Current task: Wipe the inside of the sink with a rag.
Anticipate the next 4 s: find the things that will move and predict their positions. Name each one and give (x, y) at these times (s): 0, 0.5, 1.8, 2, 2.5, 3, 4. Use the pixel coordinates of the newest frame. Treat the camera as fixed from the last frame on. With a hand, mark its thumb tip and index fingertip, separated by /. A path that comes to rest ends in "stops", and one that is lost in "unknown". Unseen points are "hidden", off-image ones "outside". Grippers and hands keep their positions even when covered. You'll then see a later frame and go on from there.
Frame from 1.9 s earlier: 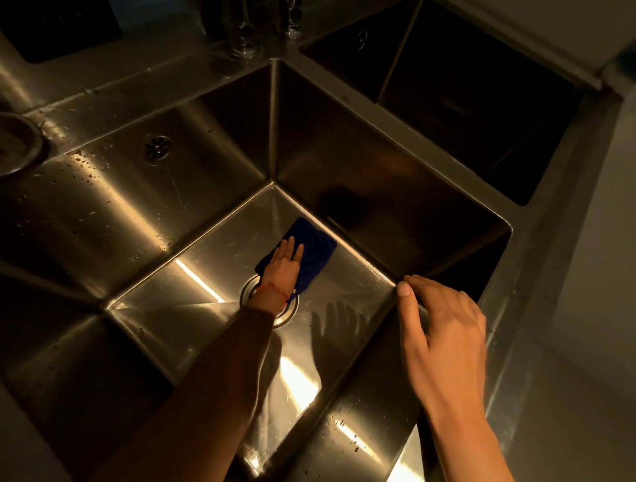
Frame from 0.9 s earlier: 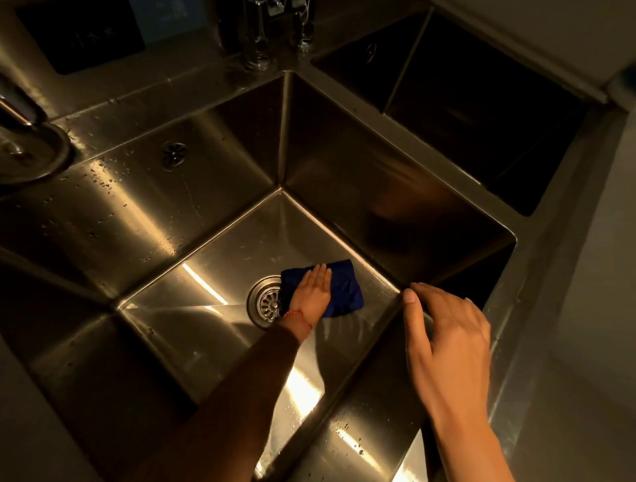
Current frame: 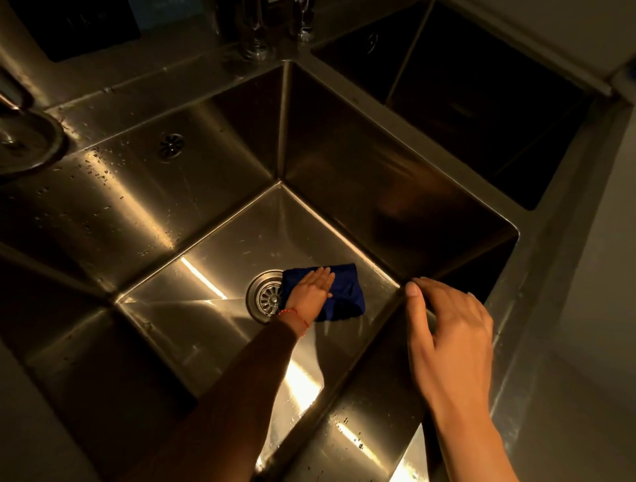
blue rag: (324, 293) (321, 300) (311, 337) (311, 339) (315, 329) (303, 345) (299, 352)
left hand: (328, 287)/(331, 264) (327, 295)/(327, 271) (314, 360)/(319, 327) (317, 347)/(321, 320) (315, 328)/(322, 300) (311, 368)/(306, 354) (308, 369)/(301, 363)

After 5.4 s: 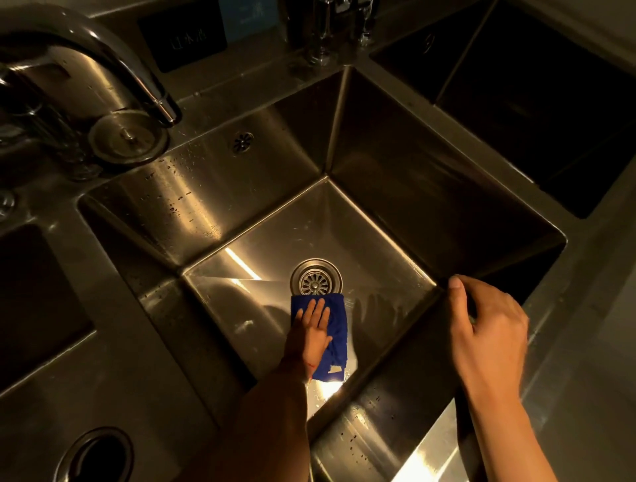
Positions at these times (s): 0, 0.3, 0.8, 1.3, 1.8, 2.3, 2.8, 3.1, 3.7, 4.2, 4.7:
blue rag: (320, 336) (308, 327) (291, 311) (289, 311) (289, 318) (276, 299) (273, 296) (268, 285) (266, 281) (269, 265) (292, 248)
left hand: (331, 334)/(323, 302) (317, 320)/(301, 292) (303, 311)/(287, 287) (303, 310)/(282, 287) (302, 351)/(286, 326) (286, 314)/(277, 305) (281, 288)/(268, 267) (277, 278)/(271, 253) (288, 274)/(268, 253) (285, 268)/(279, 240) (305, 253)/(305, 228)

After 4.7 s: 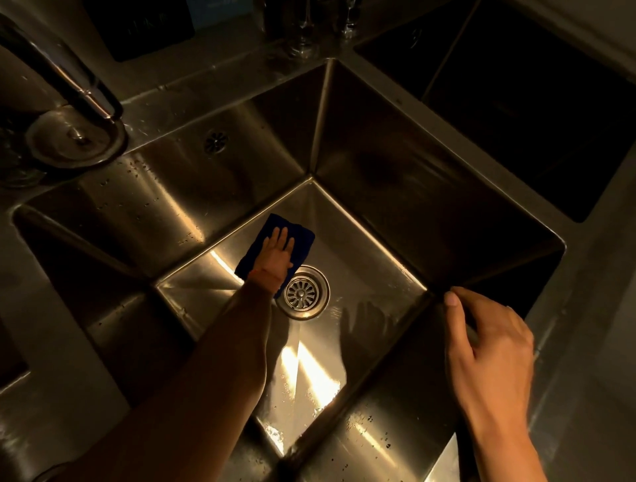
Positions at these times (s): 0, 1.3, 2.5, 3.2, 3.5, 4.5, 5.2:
blue rag: (275, 254) (338, 278) (292, 250) (255, 272) (250, 288) (275, 334) (285, 336)
left hand: (290, 260)/(289, 233) (340, 292)/(356, 268) (298, 260)/(305, 233) (271, 275)/(266, 247) (268, 284)/(255, 261) (293, 332)/(278, 303) (304, 339)/(300, 307)

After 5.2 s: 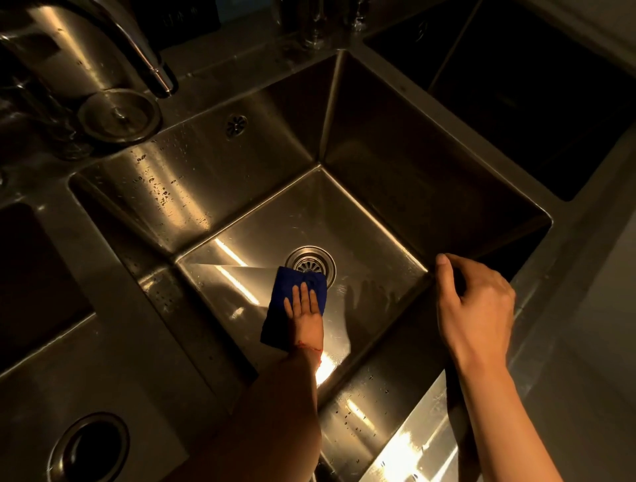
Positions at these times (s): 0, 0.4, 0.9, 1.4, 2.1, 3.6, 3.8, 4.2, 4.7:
blue rag: (294, 309) (309, 311) (333, 302) (338, 300) (347, 276) (310, 312) (302, 309) (289, 299) (279, 285)
left hand: (312, 312)/(308, 284) (323, 321)/(327, 289) (339, 320)/(351, 298) (344, 314)/(355, 292) (354, 289)/(366, 266) (326, 315)/(323, 286) (315, 311)/(311, 281) (303, 302)/(299, 270) (292, 290)/(289, 258)
right hand: (446, 256)/(439, 255) (442, 257)/(438, 254) (435, 260)/(438, 248) stops

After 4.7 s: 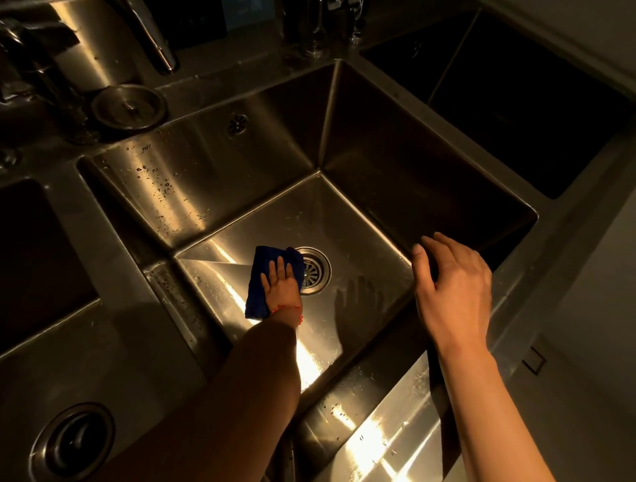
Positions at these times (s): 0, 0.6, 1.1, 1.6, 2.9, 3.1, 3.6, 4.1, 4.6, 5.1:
blue rag: (274, 283) (270, 257) (264, 269) (277, 247) (333, 271) (332, 263) (318, 246) (288, 244) (267, 270) (279, 302)
left hand: (287, 288)/(285, 257) (282, 265)/(282, 236) (276, 279)/(276, 248) (286, 263)/(292, 230) (338, 282)/(355, 268) (340, 275)/(352, 256) (320, 257)/(332, 234) (293, 257)/(301, 230) (279, 279)/(279, 249) (294, 305)/(290, 277)

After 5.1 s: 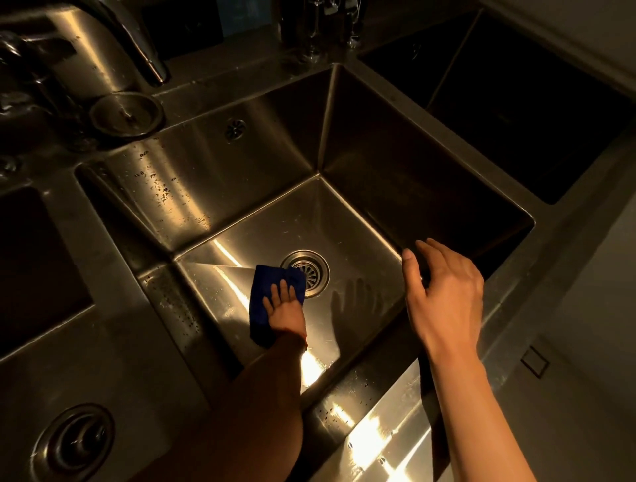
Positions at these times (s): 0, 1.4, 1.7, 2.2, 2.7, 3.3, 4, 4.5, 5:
blue rag: (277, 305) (313, 298) (314, 296) (316, 300) (318, 299) (318, 299) (323, 290) (321, 297) (342, 264)
left hand: (292, 308)/(288, 280) (323, 306)/(332, 281) (325, 311)/(332, 284) (326, 305)/(323, 279) (295, 291)/(276, 281) (303, 300)/(285, 300) (317, 290)/(301, 275) (322, 280)/(309, 268) (333, 255)/(330, 233)
right hand: (410, 251)/(415, 242) (404, 254)/(409, 241) (406, 252)/(411, 242) (406, 252)/(410, 242) (407, 252)/(412, 243) (409, 251)/(413, 243) (409, 252)/(413, 245) (406, 257)/(411, 249) (395, 271)/(401, 255)

